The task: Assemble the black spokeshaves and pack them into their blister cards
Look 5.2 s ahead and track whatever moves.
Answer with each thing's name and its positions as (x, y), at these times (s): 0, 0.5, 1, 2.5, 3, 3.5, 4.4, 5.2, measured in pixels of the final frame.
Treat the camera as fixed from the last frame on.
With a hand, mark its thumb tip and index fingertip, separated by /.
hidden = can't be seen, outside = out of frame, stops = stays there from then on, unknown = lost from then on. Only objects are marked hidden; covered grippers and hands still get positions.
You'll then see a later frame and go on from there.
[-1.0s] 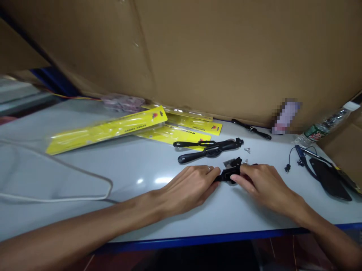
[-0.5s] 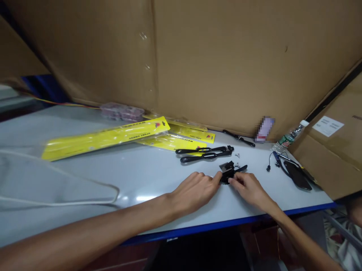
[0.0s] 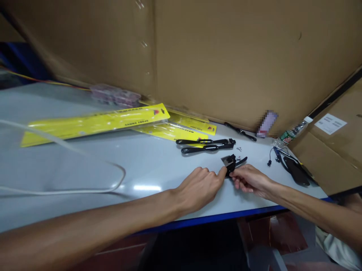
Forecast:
left hand: (213, 180)/(219, 177) (216, 178)/(218, 173) (216, 177)/(218, 173) (215, 178)/(217, 173) (213, 178)/(216, 174) (214, 178)/(216, 174) (214, 173)/(213, 171) (214, 173)/(213, 169)
right hand: (230, 174)/(233, 181) (234, 173)/(237, 186) (234, 176)/(237, 178) (245, 173)/(234, 171) (241, 174)/(230, 170) (244, 176)/(235, 183) (233, 173)/(228, 167) (239, 171)/(229, 165)

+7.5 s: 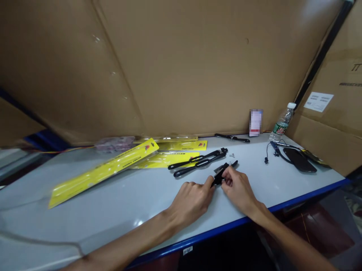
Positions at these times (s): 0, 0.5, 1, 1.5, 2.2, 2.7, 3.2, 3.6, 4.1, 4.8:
black spokeshave: (219, 178) (219, 174) (204, 164) stops
black spokeshave: (232, 137) (232, 137) (232, 137) (233, 137) (236, 136) (207, 160) (191, 142) (197, 150) (212, 161) (216, 177)
bunch of steel blades and black cap plates: (221, 169) (221, 169) (221, 169) (221, 169) (221, 169) (221, 169) (216, 179) (215, 178) (240, 158) (245, 159)
left hand: (210, 188)/(210, 186) (208, 185)/(207, 183) (199, 172)/(199, 171) (195, 171)/(192, 175) (195, 162)/(197, 153) (199, 167)/(193, 165) (184, 151)/(179, 157) (192, 159)/(185, 164) (202, 170)/(196, 173) (211, 185)/(208, 183)
right hand: (225, 182)/(223, 181) (224, 181)/(222, 182) (223, 180)/(222, 178) (239, 142)/(240, 140) (243, 142)/(241, 141) (221, 156)/(219, 158) (220, 188)/(217, 167) (213, 181)/(211, 170) (236, 160)/(235, 159) (220, 181)/(226, 186)

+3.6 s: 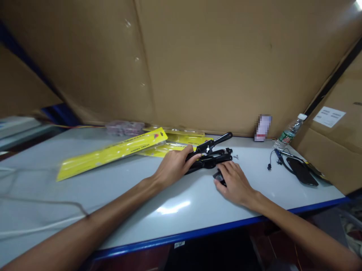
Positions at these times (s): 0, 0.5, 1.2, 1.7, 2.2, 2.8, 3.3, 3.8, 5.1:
black spokeshave: (206, 147) (219, 159) (220, 175) stops
bunch of steel blades and black cap plates: (219, 177) (244, 161) (250, 163) stops
left hand: (199, 154)/(192, 158) (207, 167)/(200, 169) (213, 182)/(210, 180) stops
right hand: (216, 180)/(216, 168) (240, 163)/(239, 161) (223, 180)/(228, 186) (226, 183)/(230, 188) (230, 184)/(228, 186) (237, 172)/(228, 172) (238, 181)/(228, 182) (233, 178)/(227, 175) (227, 175)/(225, 175)

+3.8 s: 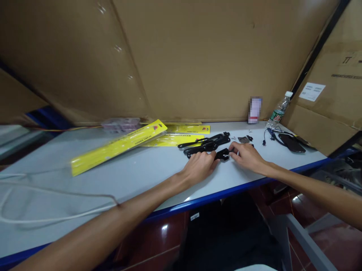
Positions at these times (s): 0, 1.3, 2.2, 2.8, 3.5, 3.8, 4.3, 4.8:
right hand: (232, 154)/(227, 153) (227, 153)/(225, 153) (230, 152)/(222, 153) (231, 146)/(224, 147) (225, 155)/(223, 156) stops

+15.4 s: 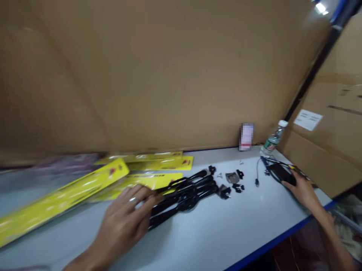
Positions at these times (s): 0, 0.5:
black smartphone: (282, 175) (286, 181)
left hand: (148, 204)/(169, 199) (191, 206)/(191, 183)
right hand: (286, 181)/(289, 171) (236, 154)/(237, 162)

